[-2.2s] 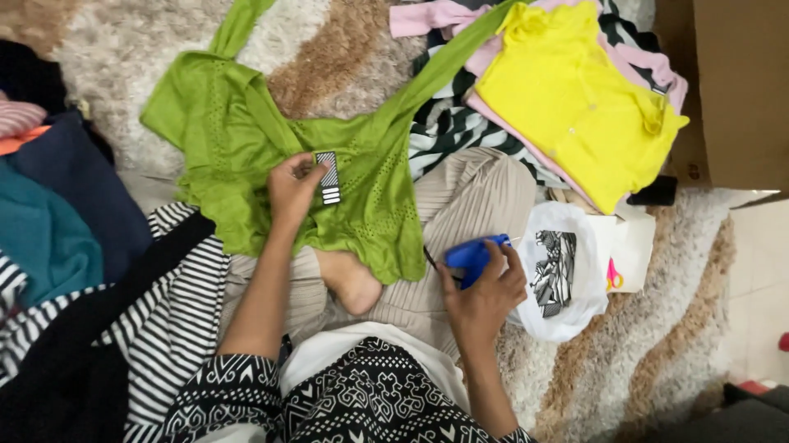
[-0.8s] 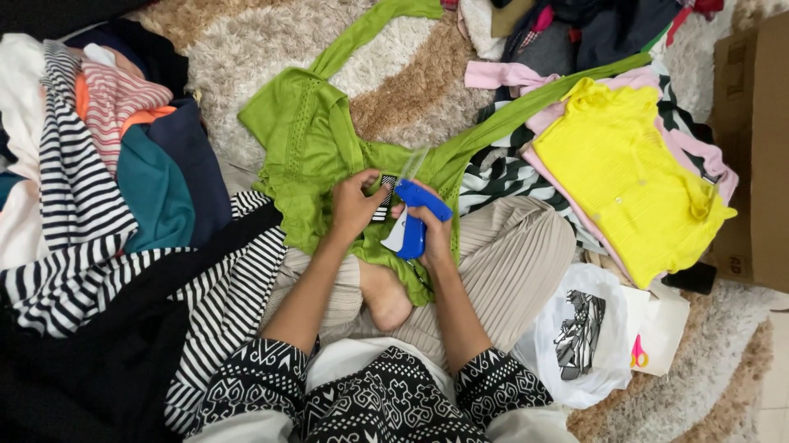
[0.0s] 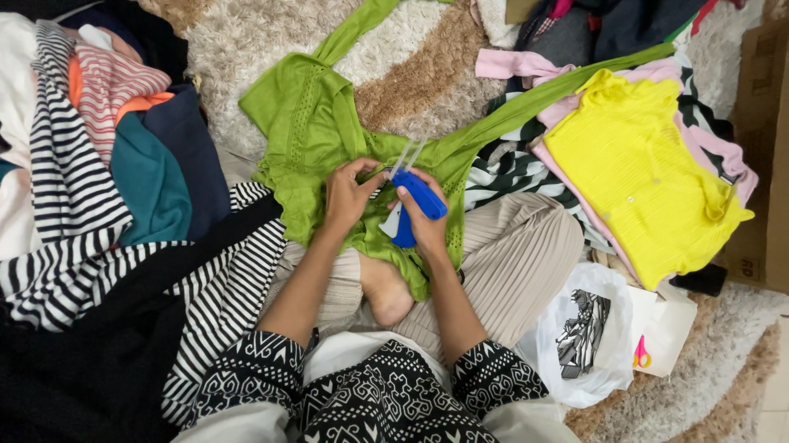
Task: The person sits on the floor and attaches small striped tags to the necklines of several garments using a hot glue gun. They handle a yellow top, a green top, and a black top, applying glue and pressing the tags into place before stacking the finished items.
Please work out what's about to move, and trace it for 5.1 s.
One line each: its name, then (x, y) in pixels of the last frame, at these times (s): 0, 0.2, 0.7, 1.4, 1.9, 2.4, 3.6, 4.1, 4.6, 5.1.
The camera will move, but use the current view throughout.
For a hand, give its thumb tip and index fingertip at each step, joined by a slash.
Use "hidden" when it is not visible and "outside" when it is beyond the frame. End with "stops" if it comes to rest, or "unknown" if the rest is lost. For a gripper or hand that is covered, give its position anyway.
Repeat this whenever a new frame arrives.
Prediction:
blue tagging gun: (413, 204) (414, 204) (418, 206) (402, 206) (401, 205) (415, 203) (414, 197) (432, 191) (428, 191) (416, 192)
left hand: (388, 173)/(382, 166) (390, 175)/(382, 168) (388, 176)/(391, 168) (379, 180)/(391, 164) (382, 179)/(386, 169) (385, 181)/(391, 170) (381, 161)/(368, 141) (383, 159)/(386, 147) (379, 152)/(374, 136) (380, 152)/(376, 135)
right hand: (399, 189)/(409, 169) (401, 189)/(410, 169) (400, 190)/(411, 177) (390, 205)/(403, 184) (391, 202)/(399, 185) (392, 194)/(399, 198) (386, 192)/(397, 185) (411, 180)/(416, 181) (405, 185)/(414, 182) (390, 184)/(402, 176)

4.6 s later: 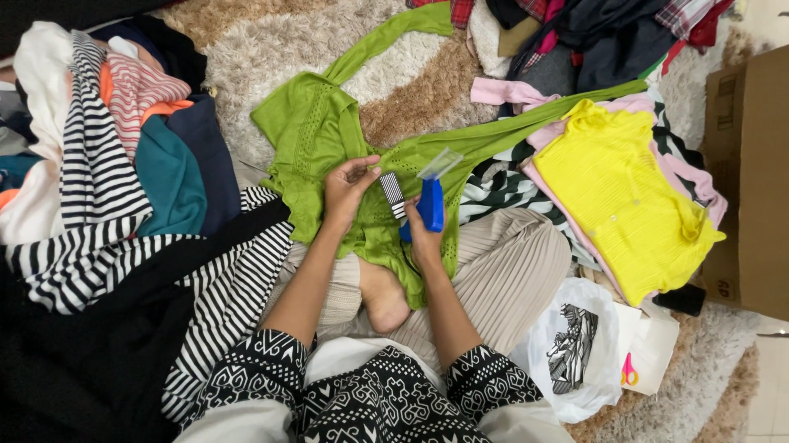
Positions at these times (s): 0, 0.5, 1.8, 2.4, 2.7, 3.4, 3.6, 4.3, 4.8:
green knit top: (360, 175) (361, 175) (387, 182) (388, 193) (393, 192) (403, 197) (411, 203) (415, 165) (385, 159)
blue tagging gun: (429, 207) (420, 205) (508, 287) (466, 326) (467, 325) (481, 348) stops
small striped tag: (393, 196) (387, 185) (392, 199) (392, 199) (392, 199) (404, 205) (432, 222) (489, 144) (427, 90)
left hand: (384, 170)/(379, 155) (384, 170)/(380, 155) (388, 184)/(383, 163) (388, 183)/(377, 161) (391, 185)/(383, 166) (408, 193)/(411, 180) (438, 222)/(452, 212) (319, 119)/(311, 107) (331, 152)/(288, 148)
right hand: (405, 202)/(414, 200) (392, 201)/(403, 193) (487, 307)/(519, 289) (475, 364)/(500, 348) (456, 346)/(485, 342) (507, 320)/(526, 308) (484, 241)/(510, 174) (543, 135)/(555, 138) (461, 169)/(476, 185)

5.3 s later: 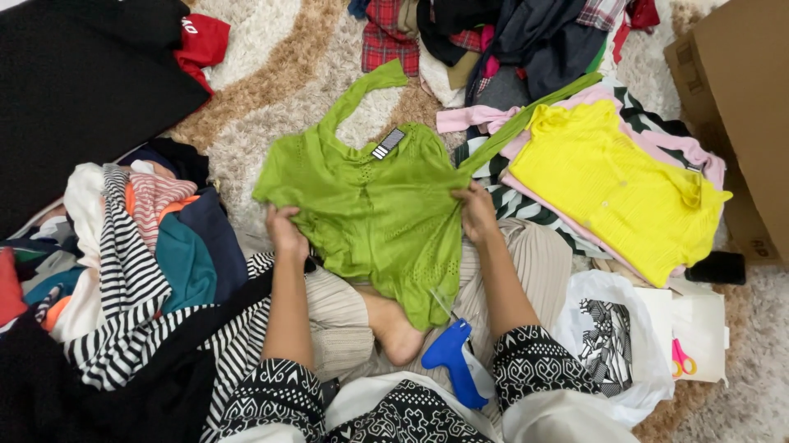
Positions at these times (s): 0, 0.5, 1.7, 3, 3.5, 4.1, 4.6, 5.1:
green knit top: (370, 209) (371, 207) (435, 214) (726, 155) (635, 192) (645, 189) (638, 184) (644, 185)
left hand: (296, 211)/(271, 208) (296, 190)/(307, 203) (260, 152)/(268, 150) (583, 69)/(563, 83) (495, 152)/(478, 162) (492, 181)/(474, 169) (449, 177)/(460, 181) (438, 180)/(453, 186)
right hand: (451, 188)/(453, 175) (439, 197)/(448, 198) (611, 176)/(581, 196) outside (701, 295)/(712, 297) (705, 247)/(734, 234) (714, 199)/(721, 194) (716, 198)/(722, 193)

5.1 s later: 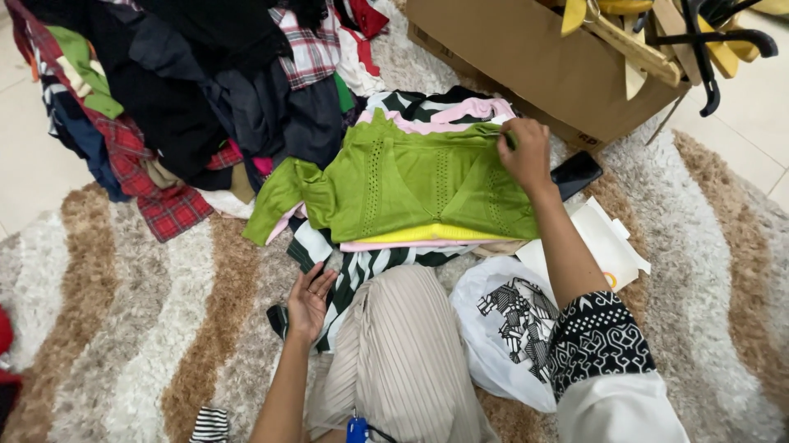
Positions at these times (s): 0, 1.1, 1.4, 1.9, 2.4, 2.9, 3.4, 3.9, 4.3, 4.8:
green knit top: (429, 181) (426, 180) (421, 195) stops
small striped tag: hidden (485, 167) (542, 192) stops
black sheer top: (216, 34) (216, 34) (216, 34) (216, 34) (253, 9) (254, 35) (236, 117) (207, 217) (166, 385) outside
left hand: (299, 272)/(319, 263) (302, 271)/(322, 262) (309, 262)/(325, 256) (264, 173)/(270, 165) (268, 73)/(241, 72) (232, 111)/(235, 106) (208, 279)/(196, 258) (86, 406)/(75, 385) outside outside
right hand: (503, 137)/(501, 134) (472, 199)/(477, 178) (440, 200)/(439, 179) (379, 157)/(372, 144) (362, 113)/(355, 99) (372, 91)/(370, 92) (379, 77)/(366, 86) (360, 169)/(360, 173) (340, 309)/(334, 304) outside

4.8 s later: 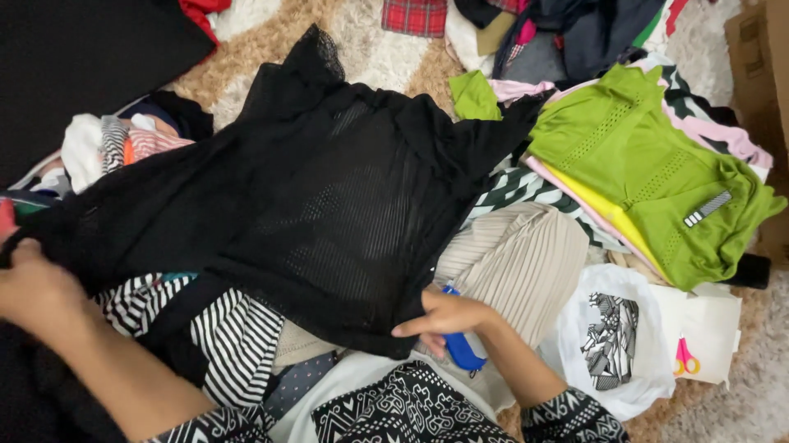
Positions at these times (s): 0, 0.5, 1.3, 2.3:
black sheer top: (320, 209) (314, 200) (318, 188) (287, 185)
left hand: (29, 238)/(10, 236) (385, 162)/(386, 162) (395, 118)/(393, 101) (403, 169)/(379, 126)
right hand: (396, 337)/(427, 345) (395, 291)/(429, 311) (483, 135)/(482, 131) (452, 211)/(457, 165)

